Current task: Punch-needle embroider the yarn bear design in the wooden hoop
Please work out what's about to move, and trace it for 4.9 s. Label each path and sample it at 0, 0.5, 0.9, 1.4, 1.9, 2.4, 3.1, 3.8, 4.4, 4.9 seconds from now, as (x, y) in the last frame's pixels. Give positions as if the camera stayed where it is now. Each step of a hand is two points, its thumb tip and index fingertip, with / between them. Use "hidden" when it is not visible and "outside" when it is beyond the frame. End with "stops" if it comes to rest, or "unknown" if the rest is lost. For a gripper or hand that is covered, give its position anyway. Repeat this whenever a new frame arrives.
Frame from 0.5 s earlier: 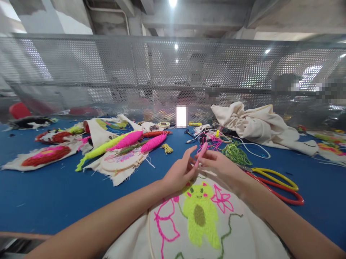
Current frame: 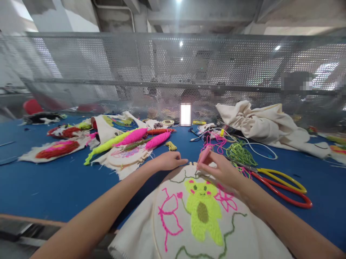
pink punch needle: (204, 158) (204, 158) (204, 158) (204, 158) (204, 158) (204, 158) (207, 155) (211, 149) (212, 154) (213, 155)
left hand: (191, 161)/(180, 166) (190, 162)/(179, 171) (190, 162)/(179, 171) (189, 162)/(179, 171) (189, 162)/(178, 170) (189, 162)/(178, 170) (194, 155)/(184, 169) (198, 161)/(184, 171) (197, 161)/(184, 171) (195, 156)/(186, 169)
right hand: (199, 164)/(200, 165) (198, 167)/(200, 166) (198, 168)/(199, 167) (198, 168)/(200, 168) (198, 168)/(199, 170) (197, 168)/(199, 171) (199, 165)/(198, 162) (203, 157)/(202, 161) (200, 162)/(203, 163) (201, 161)/(205, 162)

